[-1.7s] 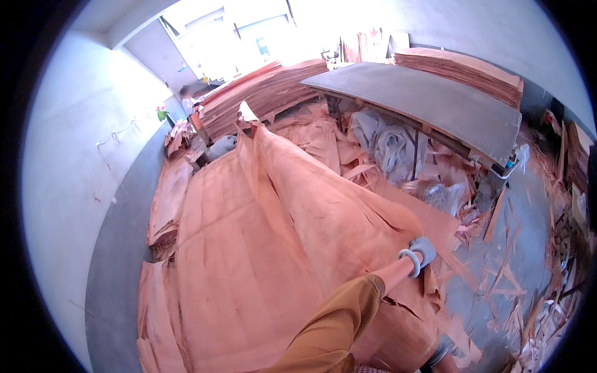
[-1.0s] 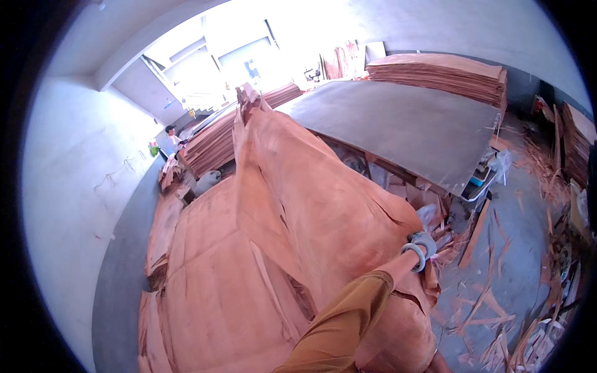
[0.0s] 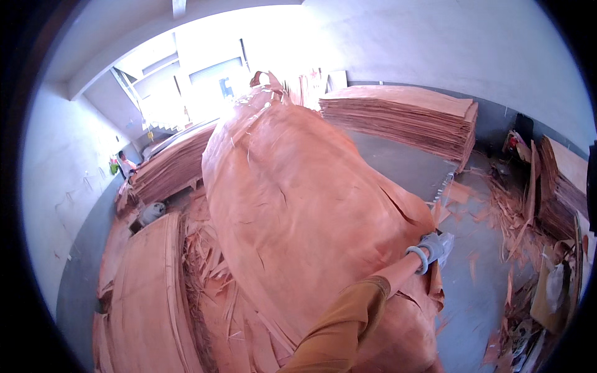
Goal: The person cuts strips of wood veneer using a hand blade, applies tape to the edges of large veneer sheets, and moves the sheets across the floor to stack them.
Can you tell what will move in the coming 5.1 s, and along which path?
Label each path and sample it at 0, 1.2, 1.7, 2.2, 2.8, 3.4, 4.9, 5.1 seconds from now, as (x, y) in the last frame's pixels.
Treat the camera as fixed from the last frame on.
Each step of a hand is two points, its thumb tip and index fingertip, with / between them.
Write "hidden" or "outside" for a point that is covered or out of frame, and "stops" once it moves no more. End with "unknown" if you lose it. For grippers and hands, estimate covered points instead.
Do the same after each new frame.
large reddish wood veneer sheet: (308, 210) (351, 174) (359, 180) (355, 186) (357, 179) (339, 190) (328, 211) (330, 207)
left hand: (443, 251)/(436, 249) (368, 242)/(365, 243) (357, 315)/(340, 318) (354, 324)/(355, 324) (366, 315)/(362, 317) (323, 307)/(316, 312) (330, 307)/(320, 311) (329, 307)/(319, 311)
right hand: (419, 321)/(415, 319) (454, 203)/(453, 206) (458, 206)/(457, 205) (457, 200)/(457, 204) (457, 200)/(455, 202) (446, 196)/(439, 192) (451, 199)/(448, 202) (454, 191)/(451, 193)

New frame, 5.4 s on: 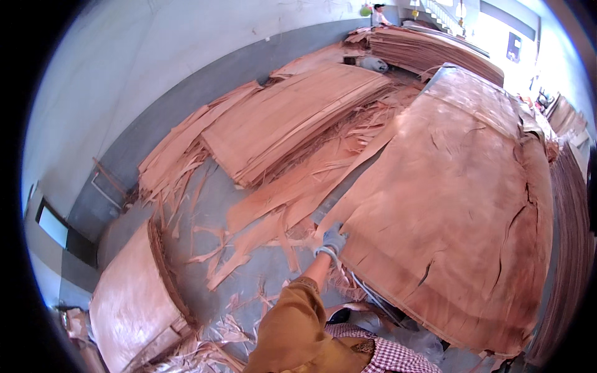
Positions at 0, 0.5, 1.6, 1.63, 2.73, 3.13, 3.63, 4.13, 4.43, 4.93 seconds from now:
large reddish wood veneer sheet: (452, 186) (489, 199) (504, 214) (504, 216) (495, 206) (500, 223) (496, 208) (487, 205) stops
long blue pole with black handle: hidden hidden (581, 253) (581, 254) (528, 236) (515, 247) (511, 231) (508, 229) stops
small black hand blade: hidden hidden hidden hidden (471, 352) (464, 351) (454, 346) (445, 359) hidden hidden
left hand: (347, 233)/(341, 225) (336, 232)/(333, 225) (330, 225)/(327, 214) (330, 224)/(327, 213) (331, 228)/(328, 218) (328, 225)/(326, 216) (330, 228)/(328, 219) (333, 229)/(332, 221) stops

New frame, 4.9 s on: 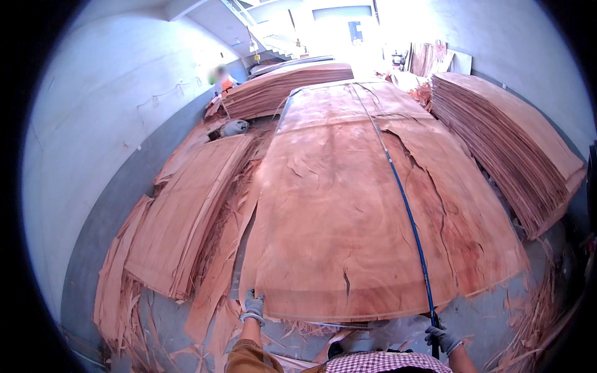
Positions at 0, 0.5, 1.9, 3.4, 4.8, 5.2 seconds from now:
large reddish wood veneer sheet: (368, 191) (355, 190) (328, 203) (363, 186) (407, 204) (393, 190)
long blue pole with black handle: (402, 190) (398, 183) (388, 176) (400, 192) (435, 210) (441, 198)
small black hand blade: hidden hidden hidden (432, 300) (466, 295) (485, 290)
left hand: (263, 296)/(256, 290) (266, 296)/(257, 290) (271, 295)/(261, 288) (276, 300)/(273, 296) (262, 284)/(261, 278) (265, 299)/(264, 292)
right hand: (431, 328)/(429, 331) (432, 325)/(428, 329) (437, 298)/(434, 297) (425, 309)/(421, 308) (462, 304)/(460, 297) (476, 297)/(477, 286)

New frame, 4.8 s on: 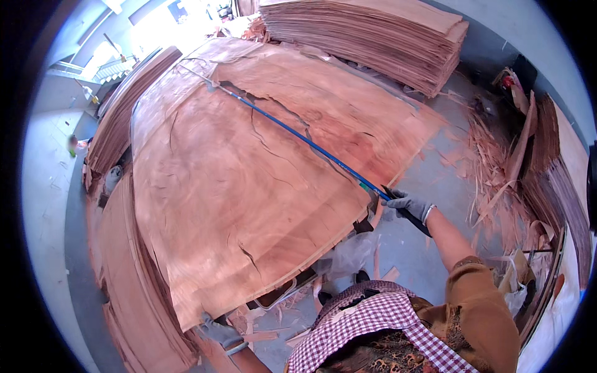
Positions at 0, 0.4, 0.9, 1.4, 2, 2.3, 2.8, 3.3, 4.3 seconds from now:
large reddish wood veneer sheet: (257, 149) (237, 145) (231, 144) (228, 142) (219, 152) (220, 147) (207, 154) (196, 168) (193, 200)
long blue pole with black handle: (294, 132) (297, 116) (269, 121) (263, 128) (261, 123) (265, 131) (251, 129) (245, 124) (242, 120)
small black hand blade: (388, 192) (407, 174) (378, 186) (371, 201) (368, 184) (370, 201) (362, 203) hidden hidden
left hand: (203, 313)/(200, 308) (220, 320)/(216, 314) (226, 318)/(223, 313) (225, 319)/(224, 314) (209, 315)/(207, 310) (199, 312)/(200, 306) (222, 314)/(217, 311) (229, 304)/(224, 300) (197, 326)/(200, 328)
right hand: (389, 205)/(384, 196) (401, 187)/(396, 174) (379, 201)/(373, 193) (366, 214)/(364, 204) (370, 199)/(364, 192) (367, 212)/(363, 205) (359, 218)/(355, 211) (361, 203)/(358, 193) (376, 201)/(370, 193)

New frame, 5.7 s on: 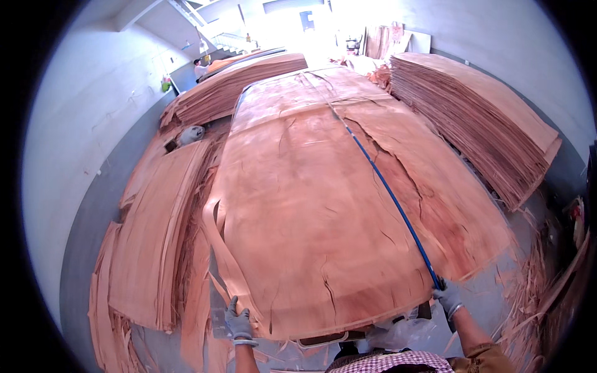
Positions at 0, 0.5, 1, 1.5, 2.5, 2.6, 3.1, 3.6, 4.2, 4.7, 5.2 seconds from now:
large reddish wood veneer sheet: (340, 177) (352, 187) (321, 188) (323, 196) (306, 194) (307, 191) (306, 197) (309, 198) (303, 202) stops
long blue pole with black handle: (378, 173) (385, 187) (387, 175) (388, 180) (379, 177) (378, 177) (379, 177) (378, 178) (376, 178) stops
small black hand blade: (442, 283) (433, 272) (449, 269) (447, 277) hidden hidden hidden hidden hidden hidden hidden
left hand: (247, 312)/(235, 299) (238, 309)/(233, 298) (214, 314)/(209, 303) (219, 323)/(197, 313) (216, 311)/(215, 311) (220, 312)/(217, 311) (201, 311)/(204, 311) (211, 321)/(217, 319) (226, 325)/(224, 318) (227, 326)/(225, 320) (241, 331)/(238, 324)
right hand: (434, 292)/(434, 287) (426, 282)/(428, 278) (443, 281)/(440, 271) (444, 285)/(443, 285) (438, 290)/(438, 291) (438, 291)/(438, 290) (439, 292)/(438, 291) (438, 293)/(437, 293) stops

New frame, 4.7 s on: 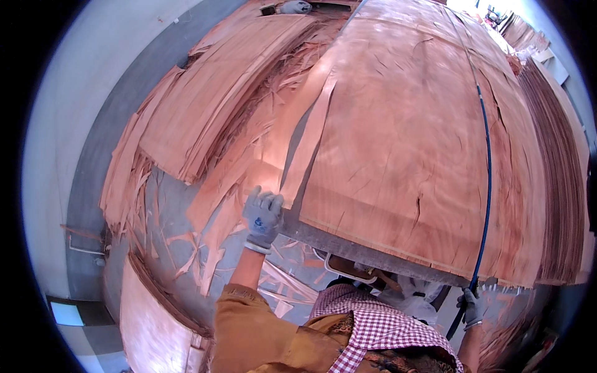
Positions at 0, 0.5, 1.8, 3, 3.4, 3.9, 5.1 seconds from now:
large reddish wood veneer sheet: (429, 121) (428, 123) (424, 127) (390, 120) (394, 124) (391, 127) (429, 133)
small black hand blade: hidden hidden hidden (311, 190) (314, 191) (312, 192) (360, 266)
left hand: (277, 208)/(280, 200) (286, 218)/(289, 209) (262, 192)/(266, 193) (281, 190)/(282, 191) (279, 191)/(283, 188) (280, 189)/(284, 188) (279, 200)/(283, 184)
right hand: (467, 291)/(466, 290) (464, 290)/(463, 291) (459, 267)/(459, 261) (292, 195)/(299, 186) (295, 197)/(299, 192) (293, 198)/(298, 189) (347, 271)/(346, 267)

